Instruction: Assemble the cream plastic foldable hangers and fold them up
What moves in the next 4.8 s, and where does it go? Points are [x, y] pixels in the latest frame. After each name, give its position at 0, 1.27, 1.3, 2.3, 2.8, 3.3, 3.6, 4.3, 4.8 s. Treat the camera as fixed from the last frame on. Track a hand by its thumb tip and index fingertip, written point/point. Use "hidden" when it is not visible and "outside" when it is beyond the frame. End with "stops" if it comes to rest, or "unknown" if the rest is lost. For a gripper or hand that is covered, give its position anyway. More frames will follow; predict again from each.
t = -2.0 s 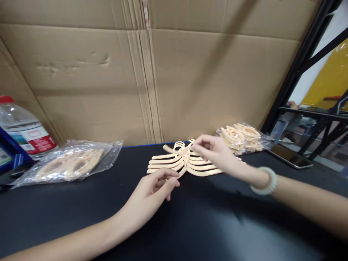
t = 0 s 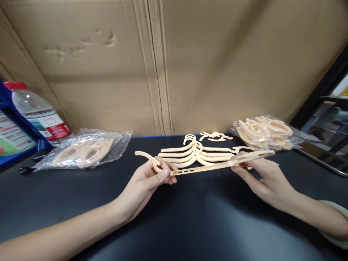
cream plastic hanger: [228, 164] [228, 167] [228, 167] [229, 168] [231, 169] [226, 175] [225, 167] [228, 169] [228, 175]
left hand: [173, 170]/[170, 174] [171, 170]/[167, 176] [171, 171]/[166, 176] [171, 174]/[162, 178] [171, 174]/[161, 179] [170, 175]/[160, 176] [172, 174]/[160, 177] [170, 173]/[162, 177] [172, 178]/[161, 181]
right hand: [236, 167]/[232, 167] [236, 171]/[231, 172] [236, 171]/[231, 172] [239, 173]/[231, 174] [239, 174]/[231, 175] [238, 179]/[230, 179] [237, 177]/[229, 174] [240, 173]/[233, 174] [240, 177]/[232, 181]

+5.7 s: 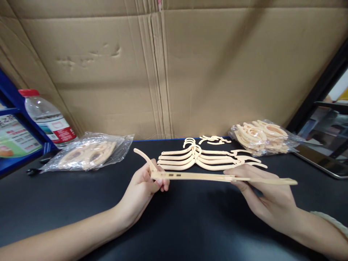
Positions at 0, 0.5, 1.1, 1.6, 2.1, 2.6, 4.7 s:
cream plastic hanger: [227, 178] [228, 168] [229, 169] [226, 172] [221, 183] [224, 176] [211, 174]
curved cream hanger end piece: [151, 164] [153, 161] [155, 162] [156, 162] [155, 164] [154, 165] [146, 198]
clear bag of folded cream hangers: [89, 153] [89, 153] [89, 153] [89, 153] [89, 153] [89, 153] [125, 153]
left hand: [169, 184]/[158, 179] [169, 167]/[165, 172] [171, 175]/[166, 178] [171, 175]/[166, 179] [171, 176]/[161, 179] [171, 176]/[165, 180] [145, 160]/[143, 146]
right hand: [239, 181]/[226, 180] [238, 173]/[230, 173] [238, 174]/[231, 175] [237, 176]/[230, 177] [239, 183]/[225, 181] [235, 179]/[227, 178] [228, 179]/[217, 176]

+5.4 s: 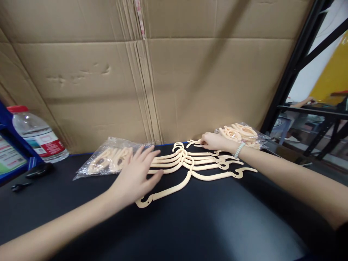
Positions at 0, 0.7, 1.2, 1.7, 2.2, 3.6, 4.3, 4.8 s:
cream plastic hanger: [182, 163] [182, 164] [183, 164] [193, 127] [206, 159] [201, 174] [193, 180] [197, 151]
curved cream hanger end piece: hidden [169, 177] [161, 180] [151, 176] [141, 173] [139, 173] [138, 178] [129, 166]
left hand: [160, 168]/[159, 152] [179, 190]/[179, 192] [168, 192]/[162, 197] [161, 186]/[156, 194] [155, 183]/[152, 186] [152, 180]/[151, 184] [156, 187]/[148, 192] [160, 196]/[153, 198]

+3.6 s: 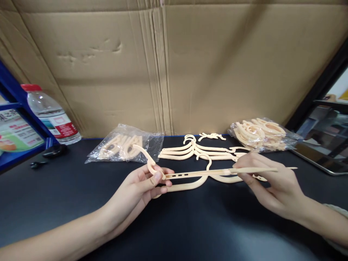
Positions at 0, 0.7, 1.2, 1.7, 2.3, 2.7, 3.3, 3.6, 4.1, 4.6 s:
cream plastic hanger: [228, 171] [225, 179] [224, 143] [207, 185] [209, 162] [208, 169] stops
cream plastic hanger: [194, 152] [194, 152] [194, 152] [194, 152] [194, 152] [194, 152] [194, 152] [194, 152] [193, 151] [215, 104]
curved cream hanger end piece: [151, 162] [150, 168] [143, 154] [133, 222] [151, 174] stops
curved cream hanger end piece: hidden hidden hidden hidden hidden [222, 135] [218, 128] [194, 171] [180, 179] [168, 171]
left hand: [166, 171]/[164, 176] [170, 180]/[161, 184] [175, 191]/[166, 191] unknown
right hand: [244, 174]/[235, 173] [240, 180]/[231, 181] [240, 167]/[232, 158] [230, 191]/[225, 189] [224, 168]/[217, 166] [225, 138]/[222, 139] [219, 136]/[217, 140] [200, 185]/[192, 166] [213, 153]/[212, 153] [223, 126]/[222, 123]

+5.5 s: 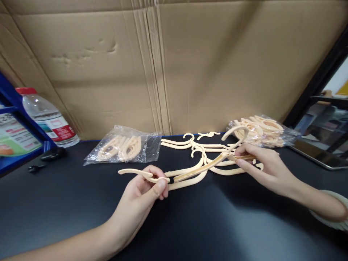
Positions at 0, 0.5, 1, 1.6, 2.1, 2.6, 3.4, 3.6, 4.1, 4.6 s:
cream plastic hanger: [226, 153] [231, 159] [230, 167] [225, 172] [224, 138] [207, 180] [207, 164] stops
curved cream hanger end piece: [146, 175] [150, 176] [151, 175] [147, 176] [145, 156] [126, 232] [149, 177] stops
curved cream hanger end piece: [209, 135] [209, 135] [209, 135] [209, 135] [209, 135] [209, 135] [209, 135] [209, 135] [210, 132] [208, 144]
left hand: [169, 178]/[164, 184] [173, 186]/[168, 191] [171, 186]/[168, 189] [172, 191]/[159, 190] [175, 187]/[172, 191] [192, 256]/[212, 234] [183, 214]/[195, 198] [181, 216]/[196, 203] [179, 217]/[196, 206] [184, 195]/[190, 178]
right hand: [237, 159]/[238, 162] [239, 163]/[239, 165] [242, 166]/[239, 167] [239, 172]/[236, 172] [239, 158]/[238, 160] [231, 184]/[230, 185] [228, 144]/[225, 146] [223, 133]/[219, 134] [213, 132]/[216, 133] [214, 147]/[217, 147]

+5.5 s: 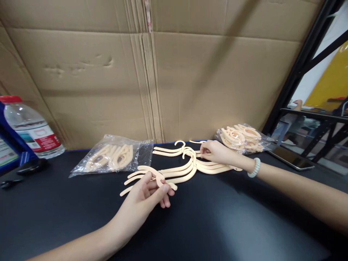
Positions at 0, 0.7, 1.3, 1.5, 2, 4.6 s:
cream plastic hanger: [184, 152] [196, 154] [210, 164] [213, 162] [212, 165] [198, 175]
curved cream hanger end piece: [158, 175] [146, 174] [143, 172] [144, 173] [146, 173] [138, 193]
left hand: [172, 182]/[162, 187] [165, 180]/[161, 184] [160, 178]/[155, 182] [160, 181]/[157, 183] [160, 180]/[160, 184] [169, 237]/[186, 217]
right hand: [202, 154]/[203, 156] [218, 159]/[210, 156] [220, 165]/[220, 169] stops

